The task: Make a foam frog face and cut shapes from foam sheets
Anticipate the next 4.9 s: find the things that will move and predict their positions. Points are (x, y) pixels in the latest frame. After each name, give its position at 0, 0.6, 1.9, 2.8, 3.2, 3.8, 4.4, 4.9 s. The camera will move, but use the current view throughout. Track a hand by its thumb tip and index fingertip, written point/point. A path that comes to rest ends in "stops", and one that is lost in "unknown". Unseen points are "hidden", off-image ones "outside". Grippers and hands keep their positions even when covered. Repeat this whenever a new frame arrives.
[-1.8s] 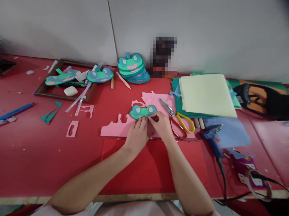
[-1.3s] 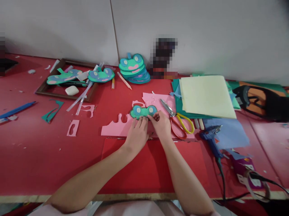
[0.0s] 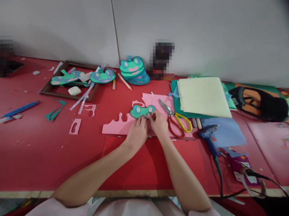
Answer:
left hand: (145, 128)/(146, 118) (146, 130)/(146, 118) (155, 130)/(148, 116) (154, 127)/(147, 116) (155, 131)/(156, 127) (148, 134)/(153, 128) (141, 138)/(144, 133) (142, 108)/(145, 107)
right hand: (149, 114)/(151, 117) (147, 115)/(149, 116) (154, 112)/(156, 117) (166, 111)/(164, 112) (162, 111)/(160, 114) (159, 112)/(156, 113) stops

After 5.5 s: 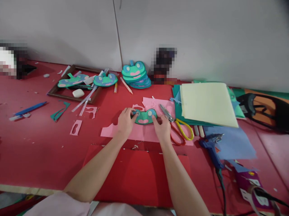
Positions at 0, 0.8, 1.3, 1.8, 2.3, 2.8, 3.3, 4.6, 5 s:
green foam frog face: (144, 117) (150, 109) (152, 108) (155, 108) (160, 107) (150, 108) (155, 106) (160, 101) (164, 101)
left hand: (137, 113)/(135, 111) (147, 114)/(146, 116) (146, 113)/(145, 116) (145, 114)/(145, 116) (145, 115)/(146, 116) (148, 116)/(147, 118) (148, 116)/(145, 121) (150, 122)/(151, 124) (153, 125)/(156, 118)
right hand: (155, 116)/(155, 117) (152, 114)/(153, 118) (154, 113)/(154, 119) (157, 113)/(157, 118) (162, 113)/(161, 119) (155, 114)/(154, 118) (164, 112)/(166, 119) (166, 112)/(166, 120) (170, 111)/(170, 119)

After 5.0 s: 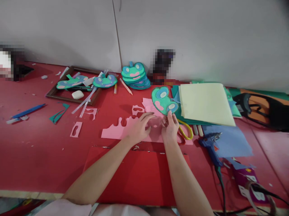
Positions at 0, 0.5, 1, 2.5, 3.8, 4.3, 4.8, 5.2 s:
green foam frog face: (164, 101) (139, 111) (141, 112) (139, 112) (131, 109) (143, 112) (147, 113) (150, 110)
left hand: (154, 126)/(156, 119) (147, 116)/(147, 119) (148, 117)/(148, 118) (146, 117)/(147, 118) (141, 112)/(141, 113) (146, 115)/(146, 116) (150, 117)/(149, 116) (138, 111)/(137, 108)
right hand: (170, 111)/(170, 119) (151, 117)/(150, 116) (155, 116)/(154, 120) (153, 116)/(154, 115) (151, 118)/(149, 115) (155, 116)/(154, 116) (157, 115)/(158, 119) (161, 113)/(158, 118)

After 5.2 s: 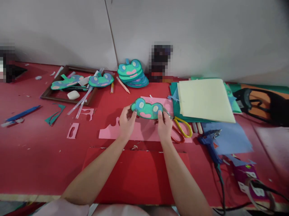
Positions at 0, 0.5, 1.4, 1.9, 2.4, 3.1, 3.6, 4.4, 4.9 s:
green foam frog face: (147, 109) (147, 105) (142, 108) stops
blue hot glue gun: (210, 142) (210, 142) (210, 142) (210, 142) (210, 142) (211, 144) (209, 141) (217, 152) (235, 169)
left hand: (136, 110)/(134, 107) (138, 113)/(142, 109) (140, 119)/(144, 113) (146, 122)/(146, 112) (146, 121)/(145, 111) stops
right hand: (159, 112)/(156, 116) (154, 115)/(160, 104) (152, 117)/(148, 115) (151, 117)/(148, 114) (150, 118)/(147, 116) (216, 149)/(217, 142) (207, 152)/(214, 152) (215, 160)/(220, 164) (177, 106)/(179, 101)

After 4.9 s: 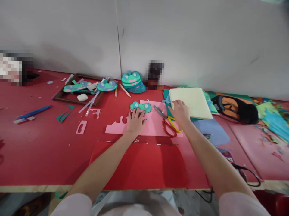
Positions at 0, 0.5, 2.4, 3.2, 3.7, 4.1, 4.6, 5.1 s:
pale yellow foam sheets: (191, 103) (193, 94) (194, 95) (210, 93) (196, 103) stops
blue foam sheet with cut-out holes: (168, 101) (188, 93) hidden (159, 87) (153, 110) (155, 127) (159, 124) (154, 134)
right hand: (170, 107)/(171, 103) (194, 88)/(196, 89) (207, 114)/(203, 98) (207, 111)/(203, 99) (181, 113)/(171, 115) (180, 120)/(176, 117) (185, 123)/(181, 119) (177, 128)/(174, 125)

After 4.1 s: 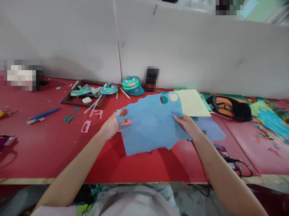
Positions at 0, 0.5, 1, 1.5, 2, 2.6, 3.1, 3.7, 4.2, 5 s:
blue foam sheet with cut-out holes: (152, 124) (156, 121) (152, 131) (133, 131) (133, 131) (132, 131) (132, 130) (127, 124) (129, 117) (134, 119)
scissors with red and yellow handles: (166, 120) (166, 120) (166, 120) (166, 120) (164, 118) (168, 117) (168, 119) (166, 126) (169, 124) (169, 124)
left hand: (119, 110)/(127, 109) (133, 130)/(135, 124) (130, 140)/(132, 138) (112, 137)/(113, 137) (112, 136)/(113, 138) (112, 136)/(113, 137) (112, 136)/(112, 138) (106, 132)/(106, 129) (110, 126)/(110, 124) (111, 123)/(111, 121)
right hand: (174, 116)/(171, 115) (179, 119)/(176, 116) (173, 125)/(170, 123) (165, 123)/(163, 122) (166, 123)/(170, 121) (170, 123)/(172, 119) (170, 124)/(172, 121) (161, 128)/(165, 128) (165, 127)/(163, 126) (161, 129)/(162, 127)

